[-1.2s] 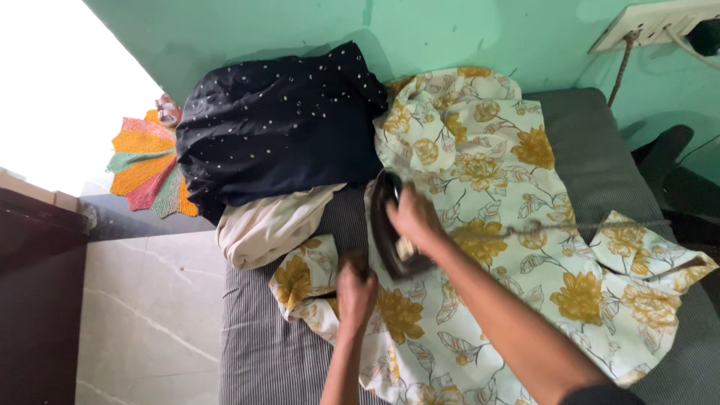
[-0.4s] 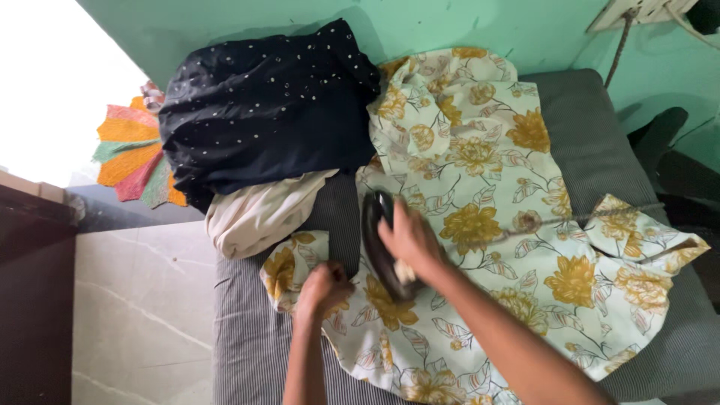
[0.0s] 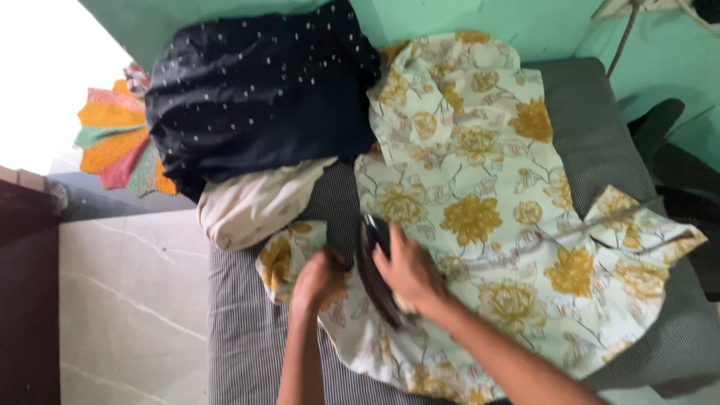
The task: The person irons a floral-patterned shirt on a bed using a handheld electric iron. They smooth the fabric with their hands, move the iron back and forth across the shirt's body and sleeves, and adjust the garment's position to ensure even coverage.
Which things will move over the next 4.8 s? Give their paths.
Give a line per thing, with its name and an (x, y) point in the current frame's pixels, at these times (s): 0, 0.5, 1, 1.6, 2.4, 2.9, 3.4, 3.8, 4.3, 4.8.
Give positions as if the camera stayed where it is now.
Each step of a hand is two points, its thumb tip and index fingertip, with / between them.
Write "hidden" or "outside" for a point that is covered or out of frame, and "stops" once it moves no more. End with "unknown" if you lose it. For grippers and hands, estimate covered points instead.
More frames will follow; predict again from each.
dark electric iron: (386, 272) (434, 318) (469, 343) (557, 349) (507, 338) (560, 282) (537, 283) (537, 263) (497, 283) (472, 187)
left hand: (338, 268)/(338, 260) (363, 244)/(364, 229) (414, 260)/(392, 225) (402, 262)/(384, 226) (396, 261)/(379, 227) (454, 269)/(416, 242) (450, 271)/(412, 245) (458, 268)/(419, 241) (438, 264)/(405, 236) (418, 250)/(385, 224)
right hand: (376, 251)/(392, 236) (433, 326)/(426, 291) (472, 382)/(455, 346) (578, 383)/(551, 351) (503, 350)/(503, 324) (569, 258)/(581, 261) (545, 255)/(560, 249) (540, 236)/(549, 235) (499, 251)/(513, 246) (466, 152)/(482, 156)

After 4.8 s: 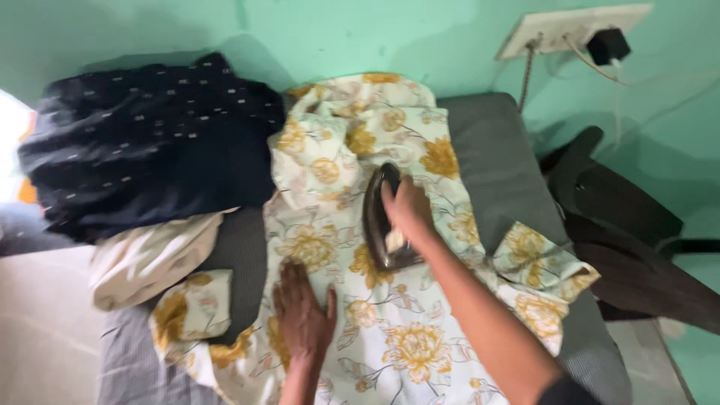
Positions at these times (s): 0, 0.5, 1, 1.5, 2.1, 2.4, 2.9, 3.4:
dark electric iron: (391, 219) (397, 308) (363, 231) (419, 297) (423, 181) (451, 271) (456, 228) (466, 282)
left hand: (329, 287)/(296, 262) (319, 284)/(287, 264) (314, 286)/(293, 261) (328, 277)/(303, 252) (366, 267)/(330, 239) stops
right hand: (383, 185)/(403, 188) (393, 279)/(407, 271) (349, 199)/(368, 196) (415, 264)/(430, 264) (418, 150)/(436, 153) (451, 236)/(468, 244) (459, 195)/(474, 205) (468, 247)/(483, 253)

